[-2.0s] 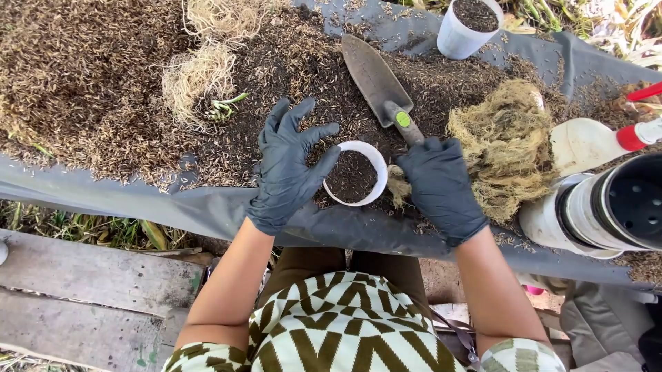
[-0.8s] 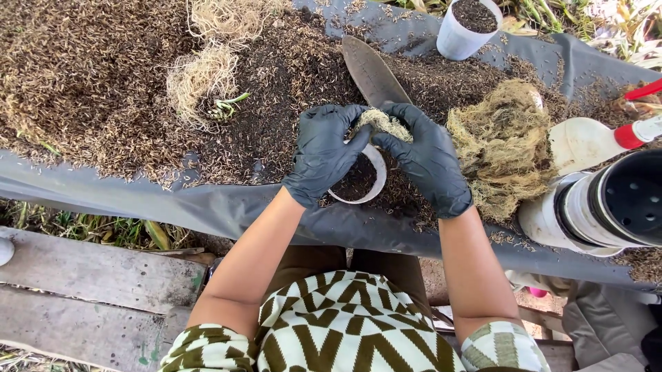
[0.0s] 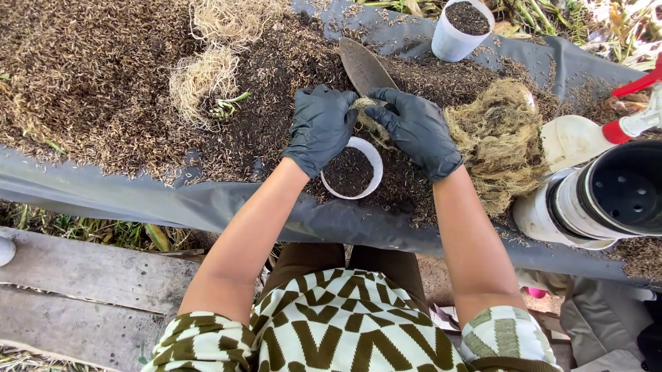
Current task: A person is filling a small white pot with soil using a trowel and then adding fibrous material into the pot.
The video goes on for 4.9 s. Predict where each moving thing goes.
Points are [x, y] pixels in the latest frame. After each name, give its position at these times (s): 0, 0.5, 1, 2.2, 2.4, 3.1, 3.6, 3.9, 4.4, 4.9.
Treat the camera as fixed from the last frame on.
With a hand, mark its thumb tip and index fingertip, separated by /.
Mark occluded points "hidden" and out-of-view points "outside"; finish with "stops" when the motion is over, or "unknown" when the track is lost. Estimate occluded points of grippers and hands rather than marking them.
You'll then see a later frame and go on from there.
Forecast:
garden trowel with green dot: [368, 70] [368, 70] [368, 70] [379, 99] [425, 97] [432, 85] [447, 44] stops
small tuft of tan fiber: [370, 114] [368, 110] [371, 105] [352, 97] [353, 96] [368, 87] [352, 84] [361, 76] [361, 84] [366, 93]
left hand: [355, 112]/[356, 103] [363, 107]/[360, 97] [368, 100]/[373, 87] [338, 93]/[330, 83] [341, 87]/[336, 76] [356, 77]/[354, 62] [347, 80]/[341, 67] [366, 61]/[366, 49] [360, 77]/[358, 60] [363, 95]/[361, 80]
right hand: [368, 105]/[368, 95] [369, 119]/[378, 106] [376, 99]/[380, 89] [409, 140]/[421, 118] [434, 139]/[455, 115] [401, 107]/[420, 104] [356, 81]/[354, 69] [362, 77]/[360, 66] [364, 76]/[366, 72] [370, 79]/[370, 75]

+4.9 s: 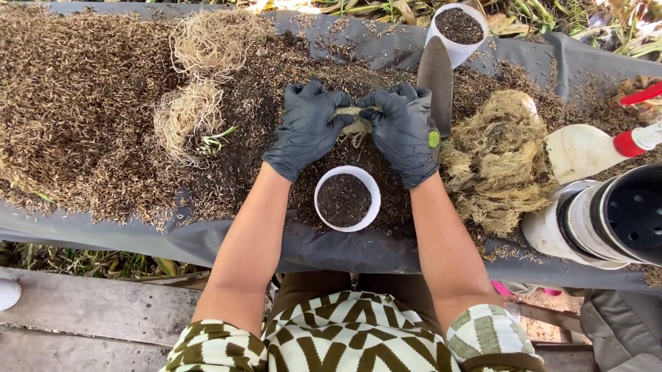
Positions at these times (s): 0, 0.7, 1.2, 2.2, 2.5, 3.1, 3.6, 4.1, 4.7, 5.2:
small tuft of tan fiber: [355, 120] [359, 116] [353, 108] [359, 108] [362, 111] [361, 111] [365, 105] [372, 103] [372, 116] [386, 108]
left hand: [353, 120]/[349, 106] [350, 124]/[350, 120] [347, 108]/[351, 94] [358, 119]/[349, 92] [361, 110]/[352, 92] [368, 109]/[360, 85] [353, 109]/[351, 91] [352, 102]/[349, 93] [358, 123]/[360, 108] [362, 124]/[360, 111]
right hand: [358, 107]/[358, 103] [361, 107]/[365, 111] [353, 117]/[359, 103] [379, 108]/[376, 94] [379, 102]/[382, 89] [374, 101]/[377, 90] [396, 86]/[398, 81] [409, 92]/[413, 79] [410, 99]/[407, 83] [443, 80]/[443, 75]

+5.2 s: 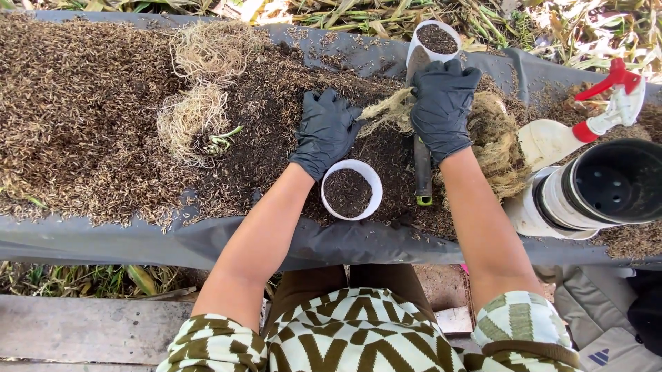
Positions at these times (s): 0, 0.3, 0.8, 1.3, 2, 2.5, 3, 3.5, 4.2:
small tuft of tan fiber: [383, 111] [375, 113] [362, 105] [360, 106] [358, 98] [363, 101] [359, 105] [371, 118] [341, 195]
torn strand of tan fiber: hidden [418, 93] [426, 102] [415, 106] [470, 98] [456, 105] [456, 105] hidden hidden
left hand: [362, 124]/[360, 113] [359, 122]/[353, 110] [354, 109]/[348, 104] [351, 106]/[350, 97] [349, 99]/[341, 82] [358, 102]/[349, 83] [358, 104]/[349, 89] [368, 125]/[365, 110] [358, 163]/[351, 155]
right hand: [431, 85]/[431, 80] [453, 72]/[465, 63] [445, 94]/[455, 90] [429, 105]/[436, 100] [517, 104]/[530, 83] [452, 110]/[464, 89] [347, 152]/[368, 74] [370, 124]/[371, 109] [347, 194]/[348, 189]

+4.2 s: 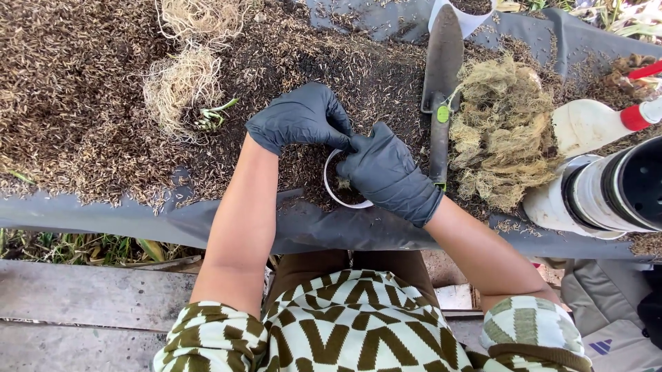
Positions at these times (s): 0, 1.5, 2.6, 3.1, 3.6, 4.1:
small white pot with soil: [345, 181] [345, 181] [363, 153] [369, 141] [361, 146] [360, 145]
small tuft of tan fiber: [346, 178] [352, 167] [379, 148] [375, 125] [360, 157] [357, 146]
left hand: [367, 145]/[360, 135] [361, 152]/[349, 140] [341, 141]/[331, 160] [350, 125]/[345, 132] [339, 130]/[347, 121] [337, 129]/[346, 121]
right hand: [354, 177]/[355, 172] [365, 172]/[372, 166] [394, 155]/[391, 143] [387, 128]/[387, 122] [358, 149]/[369, 145] [366, 141]/[377, 144]

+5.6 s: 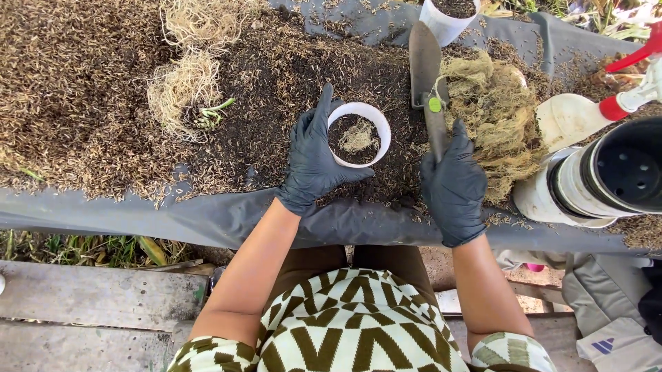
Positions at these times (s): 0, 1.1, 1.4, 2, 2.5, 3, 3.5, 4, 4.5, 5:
small white pot with soil: [358, 135] [347, 135] [323, 136] [313, 130] stops
garden trowel with green dot: [430, 91] [447, 121] [459, 164] [408, 132] [415, 128] [428, 91] [446, 95] [386, 96] [393, 105] [393, 105]
small tuft of tan fiber: [357, 137] [347, 137] [325, 137] [316, 132] stops
left hand: [375, 174]/[327, 88] [361, 166]/[303, 88] [341, 162]/[275, 91] [328, 158]/[254, 87] [328, 161]/[251, 90] [333, 155]/[255, 95] [333, 155]/[258, 93] stops
right hand: [431, 138]/[458, 133] [489, 168]/[492, 141] [509, 205]/[506, 176] [426, 165]/[435, 146] [447, 173]/[453, 162] [462, 127]/[479, 139] [486, 129]/[485, 118] [400, 147]/[411, 133] [411, 148]/[418, 133] [456, 163]/[458, 159]

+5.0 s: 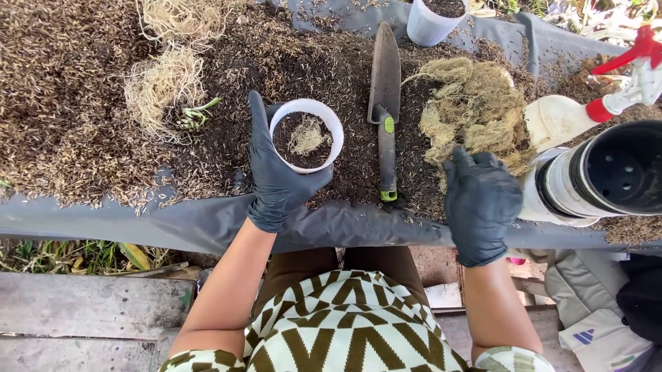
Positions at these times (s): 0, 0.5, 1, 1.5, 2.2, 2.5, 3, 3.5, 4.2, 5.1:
garden trowel with green dot: [386, 106] [396, 99] [455, 151] [402, 142] [426, 91] [450, 145] [406, 151] [400, 138] [440, 109] [393, 147]
right hand: [449, 165]/[452, 160] [426, 159]/[436, 146] [485, 182]/[502, 151] [422, 176]/[427, 152] [444, 111]/[496, 155] [484, 168]/[502, 173] [433, 187]/[436, 163] [425, 171]/[432, 159] [468, 130]/[503, 155] [412, 182]/[418, 162]

